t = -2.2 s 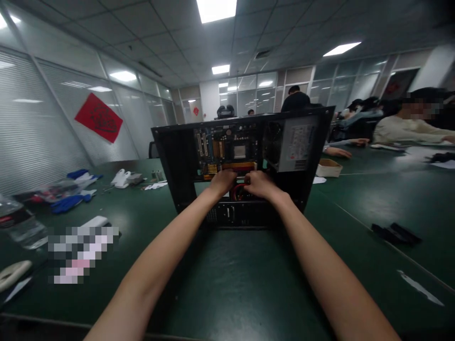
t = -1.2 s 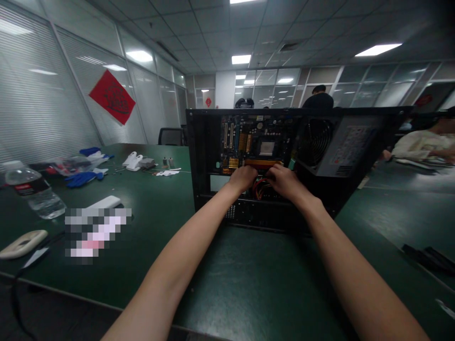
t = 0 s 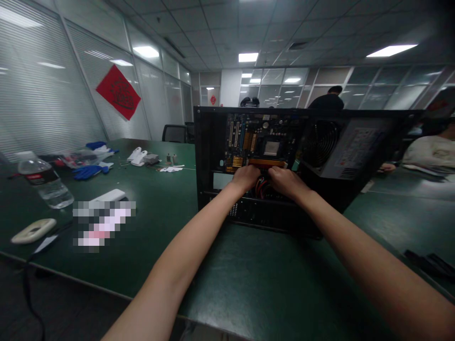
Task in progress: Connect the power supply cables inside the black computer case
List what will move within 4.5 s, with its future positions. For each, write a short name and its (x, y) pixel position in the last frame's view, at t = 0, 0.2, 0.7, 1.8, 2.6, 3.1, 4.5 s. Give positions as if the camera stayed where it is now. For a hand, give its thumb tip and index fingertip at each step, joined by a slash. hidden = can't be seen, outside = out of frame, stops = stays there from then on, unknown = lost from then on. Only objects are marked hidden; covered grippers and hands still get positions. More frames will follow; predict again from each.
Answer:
black computer case: (276, 166) (276, 166) (276, 166) (276, 166) (276, 166) (265, 168) (259, 171)
multicolored power supply cable bundle: (263, 187) (265, 185) (260, 183) (263, 181) (265, 181) (272, 182) (272, 182)
left hand: (258, 175)/(260, 176) (259, 176)/(259, 176) (258, 175)/(258, 174) (258, 171)/(257, 174) (253, 169)/(253, 171) (251, 194)/(247, 197) (248, 191)/(247, 197)
right hand: (271, 177)/(270, 177) (271, 177)/(270, 176) (270, 175)/(268, 173) (273, 176)/(268, 175) (277, 170)/(276, 173) (292, 205)/(297, 203) (297, 204)/(304, 206)

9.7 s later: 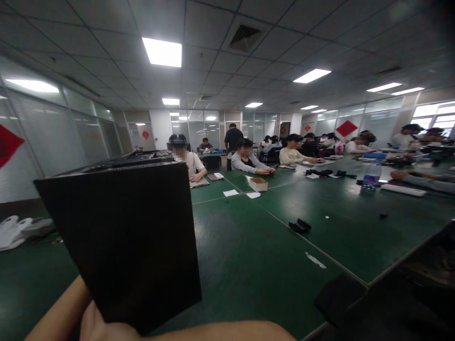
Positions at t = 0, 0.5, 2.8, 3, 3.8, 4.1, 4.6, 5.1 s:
black computer case: hidden (181, 212) (177, 204) stops
multicolored power supply cable bundle: hidden hidden (201, 212) (201, 212) (201, 212) (201, 218) (191, 217) (189, 206)

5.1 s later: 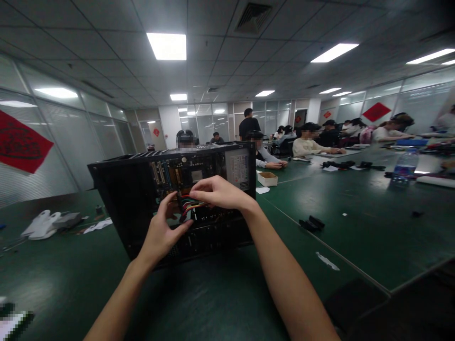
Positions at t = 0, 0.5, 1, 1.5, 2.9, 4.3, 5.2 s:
multicolored power supply cable bundle: (189, 205) (206, 188) (194, 195) (197, 192) (198, 198) (201, 212) (201, 214)
left hand: (191, 219)/(178, 194) (203, 200)/(200, 174) (192, 207)/(192, 186) (186, 205)/(193, 185) (188, 191)/(192, 185) (196, 201)/(199, 199) (195, 205)/(197, 203)
right hand: (189, 194)/(189, 199) (195, 185)/(206, 194) (188, 200)/(194, 204) (185, 200)/(190, 199) (206, 181)/(193, 173) (210, 202)/(209, 198) (209, 208)/(209, 204)

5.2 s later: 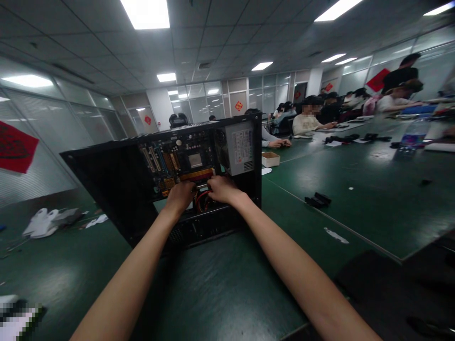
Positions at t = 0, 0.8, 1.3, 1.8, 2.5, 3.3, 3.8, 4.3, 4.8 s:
left hand: (195, 191)/(197, 190) (202, 195)/(201, 204) (205, 203)/(200, 210) (204, 203)/(199, 208) (205, 203)/(200, 209) (204, 202)/(200, 208) (203, 200)/(199, 207) (195, 191)/(196, 188) (195, 191)/(198, 192)
right hand: (210, 193)/(210, 190) (205, 183)/(201, 180) (210, 188)/(205, 187) (211, 187)/(211, 189) stops

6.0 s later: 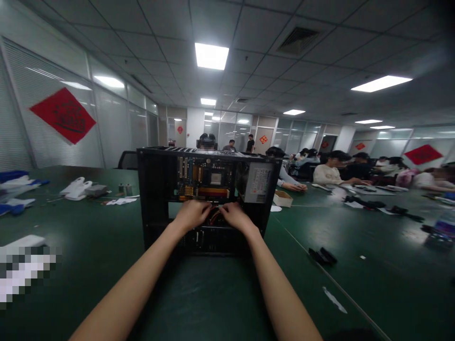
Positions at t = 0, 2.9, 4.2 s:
black computer case: (206, 203) (193, 205) (203, 202)
right hand: (220, 209)/(220, 214) (180, 245)/(179, 240) (230, 230)/(237, 230)

